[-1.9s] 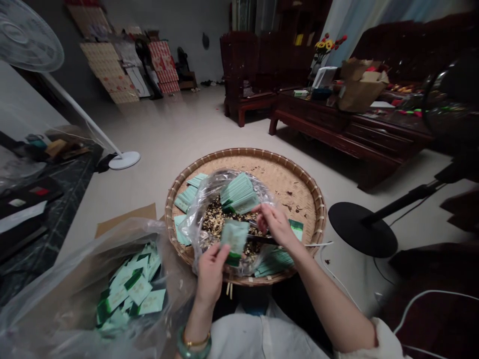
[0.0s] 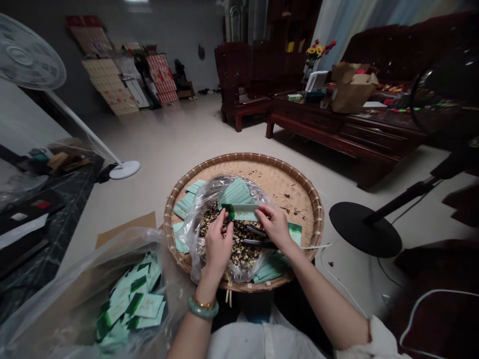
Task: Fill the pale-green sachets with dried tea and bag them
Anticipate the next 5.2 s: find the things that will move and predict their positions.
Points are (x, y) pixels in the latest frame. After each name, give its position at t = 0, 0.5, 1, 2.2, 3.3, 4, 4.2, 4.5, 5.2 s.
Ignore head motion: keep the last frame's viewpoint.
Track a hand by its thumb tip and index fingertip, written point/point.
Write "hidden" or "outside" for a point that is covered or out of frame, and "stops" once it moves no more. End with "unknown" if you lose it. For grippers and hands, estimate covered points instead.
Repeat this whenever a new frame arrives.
pale-green sachet: (240, 212) (245, 212) (244, 208) (248, 259) (241, 261) (217, 260) (217, 260) (217, 260) (215, 255)
left hand: (231, 223)/(226, 208) (240, 212)/(246, 205) (237, 203)/(240, 202) (236, 264)/(239, 259) (233, 273)/(238, 251) (217, 266)/(211, 252) (216, 267)/(212, 252) (217, 267)/(212, 252) (216, 262)/(210, 247)
right hand: (256, 211)/(252, 210) (253, 210)/(247, 208) (252, 206)/(251, 193) (257, 259)/(256, 260) (243, 260)/(235, 269) (218, 242)/(209, 229) (216, 244)/(207, 229) (214, 242)/(206, 228) (217, 226)/(215, 219)

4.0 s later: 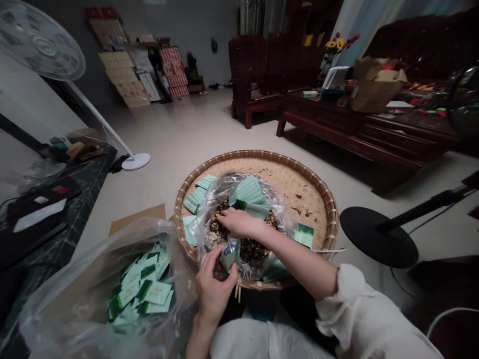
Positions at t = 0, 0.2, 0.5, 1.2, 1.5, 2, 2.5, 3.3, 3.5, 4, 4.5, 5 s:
pale-green sachet: (230, 255) (229, 255) (230, 256) (228, 250) (229, 241) (237, 239) (234, 237) (224, 238) (229, 236) stops
left hand: (229, 262)/(224, 247) (228, 262)/(225, 247) (229, 262)/(225, 247) (229, 257)/(223, 242) (230, 249)/(224, 232) (237, 244)/(233, 229) (236, 243)/(231, 228) (226, 243)/(218, 228) (231, 241)/(225, 225) (234, 240)/(229, 224) (233, 239)/(228, 224) (234, 242)/(226, 228)
right hand: (230, 237)/(221, 224) (227, 239)/(218, 224) (225, 237)/(217, 222) (230, 222)/(228, 215) (242, 221)/(239, 213) (253, 226)/(248, 231) (248, 227)/(228, 223) (246, 225)/(239, 220) (250, 219)/(244, 214) (243, 224)/(236, 222) (241, 222)/(234, 221) (240, 240)/(237, 225)

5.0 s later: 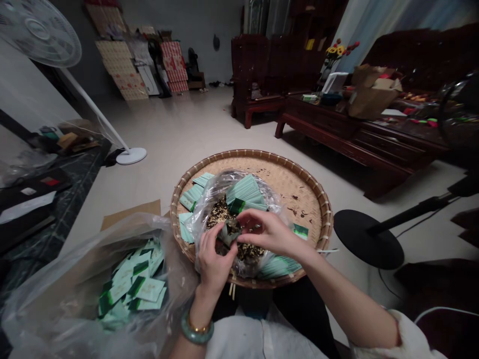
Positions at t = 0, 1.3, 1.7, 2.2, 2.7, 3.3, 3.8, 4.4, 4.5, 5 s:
pale-green sachet: (228, 236) (243, 231) (252, 230) (254, 236) (254, 250) (252, 249) (253, 260) (254, 258) (252, 255) (237, 245)
left hand: (231, 239)/(224, 225) (239, 248)/(236, 243) (248, 246)/(242, 239) (240, 244)/(243, 251) (257, 250)/(256, 252) (257, 256)/(255, 246) (254, 260)/(258, 253) (244, 267)/(254, 245) (244, 265)/(252, 244) (244, 251)/(242, 244)
right hand: (237, 237)/(235, 222) (258, 225)/(261, 231) (251, 222)/(254, 219) (257, 216)/(257, 217) (249, 223)/(251, 229) (276, 230)/(266, 235) (278, 268)/(268, 276) (267, 258)/(266, 264) (263, 256)/(263, 261) (257, 220)/(252, 218)

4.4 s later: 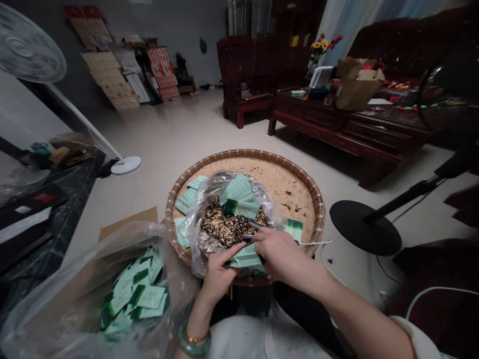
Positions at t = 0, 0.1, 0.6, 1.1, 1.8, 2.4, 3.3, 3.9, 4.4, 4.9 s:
black handheld heat sealer: (253, 230) (253, 230) (253, 230) (258, 233) (263, 234) (264, 230) (262, 234) (263, 230) (266, 226) (267, 234)
pale-green sachet: (246, 256) (243, 253) (229, 245) (239, 253) (238, 241) (245, 250) (243, 250) (244, 252) (235, 245) (240, 249)
left hand: (237, 266)/(246, 244) (237, 264)/(244, 243) (235, 250)/(234, 243) (250, 264)/(244, 257) (234, 243)/(238, 244) (242, 246)/(248, 249) (247, 250)/(246, 252) (248, 251)/(246, 254) (238, 248)/(237, 251) (242, 252)/(240, 254)
right hand: (258, 255)/(258, 261) (254, 253)/(254, 258) (244, 219)/(240, 217) (227, 231)/(246, 238) (263, 246)/(259, 227) (259, 239)/(256, 228) (257, 239)/(253, 235) (258, 236)/(256, 236) (265, 231)/(261, 229) (263, 225)/(257, 224)

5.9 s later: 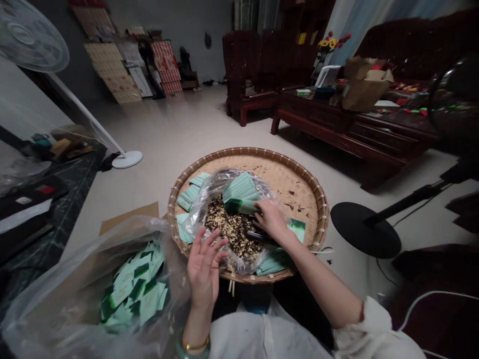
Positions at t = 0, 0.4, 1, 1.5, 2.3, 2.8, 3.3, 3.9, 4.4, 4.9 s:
pale-green sachet: (244, 206) (249, 243) (243, 248) (245, 249) (245, 252) (251, 252) (246, 244) (232, 241) (226, 250) (223, 249)
left hand: (211, 245)/(204, 227) (246, 250)/(240, 235) (236, 245)/(245, 238) (247, 249)/(249, 241) (238, 249)/(238, 241) (241, 254)/(245, 244) (234, 251)/(231, 235) (230, 248)/(227, 233) (228, 255)/(222, 238) (225, 255)/(218, 240)
right hand: (258, 213)/(254, 209) (261, 229)/(250, 231) (255, 232)/(249, 230) (253, 234)/(246, 220) (259, 245)/(254, 246) (251, 261)/(254, 267) (255, 242)/(249, 254) (248, 213)/(241, 222) (225, 234)/(214, 222) (225, 228)/(216, 224)

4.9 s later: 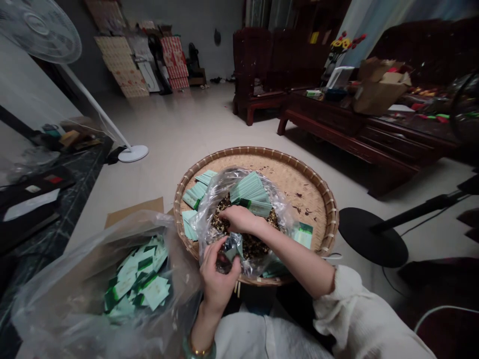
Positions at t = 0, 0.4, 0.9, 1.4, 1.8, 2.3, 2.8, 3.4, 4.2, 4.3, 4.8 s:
pale-green sachet: (231, 249) (228, 244) (238, 232) (241, 235) (241, 235) (240, 233) (239, 232) (238, 237) (254, 229) (257, 231) (252, 249)
left hand: (232, 255)/(226, 239) (231, 249)/(222, 233) (239, 239)/(233, 222) (241, 239)/(237, 222) (242, 238)/(237, 221) (242, 236)/(236, 220) (240, 238)/(234, 223) (244, 240)/(234, 225) (247, 246)/(245, 253) (251, 247)/(248, 254) (252, 237)/(250, 238)
right hand: (231, 227)/(222, 223) (237, 216)/(234, 209) (257, 216)/(250, 208) (262, 223)/(247, 226) (258, 223)/(244, 221) (251, 217)/(237, 222) (252, 224)/(245, 221) (246, 242)/(246, 238) (266, 226)/(264, 203) (263, 228)/(262, 208) (258, 235)/(263, 237)

